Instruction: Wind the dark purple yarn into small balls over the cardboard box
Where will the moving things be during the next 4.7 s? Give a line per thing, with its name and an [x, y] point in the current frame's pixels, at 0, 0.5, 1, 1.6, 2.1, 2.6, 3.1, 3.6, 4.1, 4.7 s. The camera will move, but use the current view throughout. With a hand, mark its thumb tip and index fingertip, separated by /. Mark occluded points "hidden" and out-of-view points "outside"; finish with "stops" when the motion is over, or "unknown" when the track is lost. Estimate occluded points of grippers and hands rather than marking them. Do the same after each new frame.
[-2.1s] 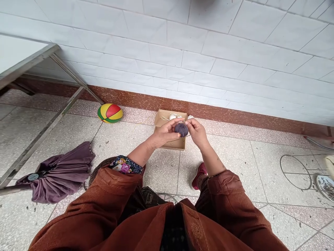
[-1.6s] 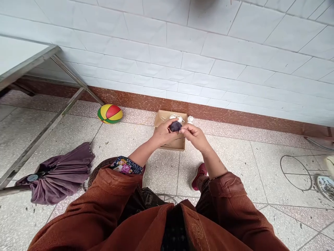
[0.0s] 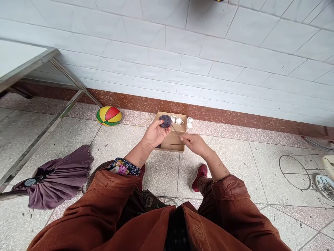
dark purple yarn ball: [165, 121] [180, 138] [180, 132] [177, 133] [178, 128] [184, 138] [175, 126] [184, 134] [182, 137] [179, 130]
left hand: [164, 120]/[168, 119] [180, 143]/[183, 130] [178, 133]/[184, 128] [179, 139]/[178, 129] [179, 132]/[180, 125] [182, 143]/[185, 126] [177, 133]/[176, 122] [184, 140]/[187, 126] [183, 144]/[185, 126] [180, 135]/[181, 126]
right hand: [181, 138]/[177, 141] [184, 130]/[184, 135] [185, 131]/[185, 135] unknown

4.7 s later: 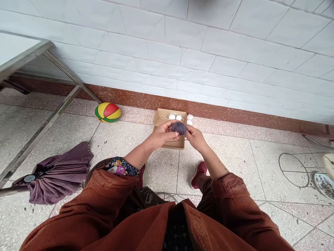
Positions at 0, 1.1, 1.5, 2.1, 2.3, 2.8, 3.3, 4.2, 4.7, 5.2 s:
dark purple yarn ball: [179, 128] [182, 132] [175, 128] [177, 125] [175, 126] [182, 128] [181, 133] [184, 137] [176, 130] [175, 126]
left hand: [179, 133]/[181, 124] [181, 136]/[184, 126] [177, 135]/[175, 125] [178, 129]/[177, 121] [177, 131]/[176, 122] [179, 132]/[181, 122] [181, 139]/[182, 127] [181, 143]/[186, 123] [176, 138]/[179, 121] [176, 131]/[178, 120]
right hand: [181, 131]/[181, 134] [181, 131]/[182, 134] [182, 132]/[182, 136] [177, 133]/[179, 136] [180, 133]/[181, 136] [182, 127]/[183, 132] [187, 125]/[187, 130] [187, 125]/[187, 129] [181, 132]/[181, 135] [175, 136]/[176, 141]

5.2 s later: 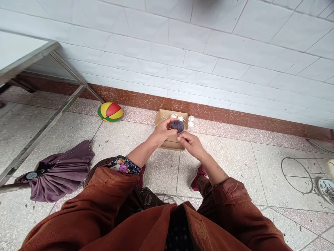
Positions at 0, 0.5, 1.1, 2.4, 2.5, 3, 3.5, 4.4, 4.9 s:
dark purple yarn ball: [177, 127] [184, 137] [179, 132] [181, 140] [179, 139] [170, 124] [181, 140] [174, 130] [178, 141]
left hand: [178, 132]/[180, 121] [182, 142]/[188, 128] [180, 137]/[183, 128] [178, 143]/[185, 126] [176, 143]/[185, 130] [172, 130]/[170, 120] [180, 144]/[183, 130] [174, 138]/[176, 122] [178, 148]/[181, 127]
right hand: [176, 138]/[178, 142] [185, 128]/[185, 133] [184, 131]/[184, 135] [180, 128]/[183, 134] [177, 130]/[180, 134] [172, 141]/[171, 143] [183, 128]/[183, 133] [175, 134]/[175, 138] [182, 128]/[182, 133]

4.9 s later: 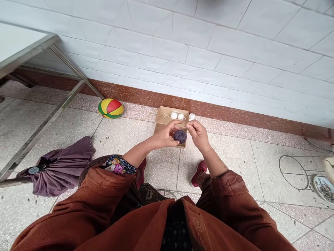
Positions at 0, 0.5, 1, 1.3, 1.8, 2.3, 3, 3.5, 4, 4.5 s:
dark purple yarn ball: [180, 137] [184, 138] [181, 129] [173, 123] [182, 134] [174, 126] [172, 120] [182, 136] [170, 123] [178, 137]
left hand: [180, 143]/[183, 123] [182, 141]/[189, 122] [180, 134]/[182, 118] [175, 127]/[172, 115] [181, 139]/[185, 122] [177, 133]/[178, 121] [175, 125]/[175, 116] [181, 141]/[187, 123] [175, 127]/[175, 119] [176, 138]/[186, 127]
right hand: [185, 124]/[184, 129] [189, 121]/[187, 124] [179, 128]/[179, 129] [173, 136]/[172, 139] [185, 126]/[183, 129] [178, 135]/[179, 138] [170, 141]/[171, 145] [187, 123]/[186, 129] [170, 143]/[171, 147] [183, 127]/[183, 133]

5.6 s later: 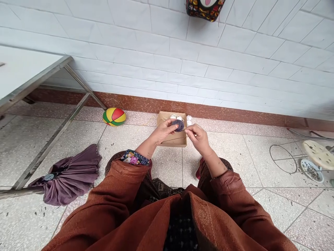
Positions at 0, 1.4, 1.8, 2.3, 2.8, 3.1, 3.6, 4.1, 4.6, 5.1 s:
dark purple yarn ball: [177, 125] [175, 122] [168, 115] [173, 121] [168, 115] [171, 119] [174, 117] [174, 119] [173, 117] [180, 126]
left hand: [180, 126]/[181, 123] [177, 127]/[175, 116] [171, 118]/[168, 112] [175, 125]/[173, 116] [171, 117]/[168, 111] [174, 124]/[172, 115] [177, 122]/[175, 112] [175, 125]/[175, 116] [176, 122]/[174, 112] [180, 131]/[182, 121]
right hand: [184, 130]/[185, 133] [178, 113]/[178, 118] [168, 133]/[168, 138] [177, 111]/[176, 117] [170, 129]/[170, 132] [176, 124]/[175, 128] [175, 125]/[174, 127] [178, 124]/[176, 129] [170, 133]/[173, 138] [187, 117]/[185, 124]

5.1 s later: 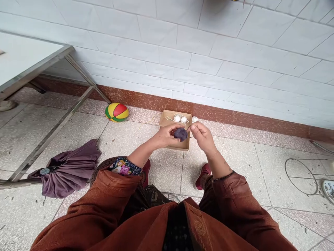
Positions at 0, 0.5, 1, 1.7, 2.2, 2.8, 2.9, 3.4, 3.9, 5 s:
dark purple yarn ball: [181, 134] [175, 124] [184, 138] [178, 125] [184, 134] [180, 128] [176, 125] [185, 136] [175, 124] [180, 128]
left hand: [180, 141]/[184, 128] [179, 131]/[180, 119] [182, 143]/[190, 125] [179, 130]/[181, 119] [186, 141]/[184, 131] [182, 131]/[182, 123] [181, 130]/[177, 121] [187, 140]/[186, 132] [179, 130]/[175, 120] [185, 134]/[185, 125]
right hand: [189, 126]/[187, 133] [172, 143]/[175, 148] [189, 123]/[189, 128] [182, 132]/[181, 135] [188, 126]/[187, 130] [180, 133]/[180, 135] [178, 136]/[179, 140] [187, 126]/[189, 130] [177, 138]/[178, 142] [188, 134]/[186, 137]

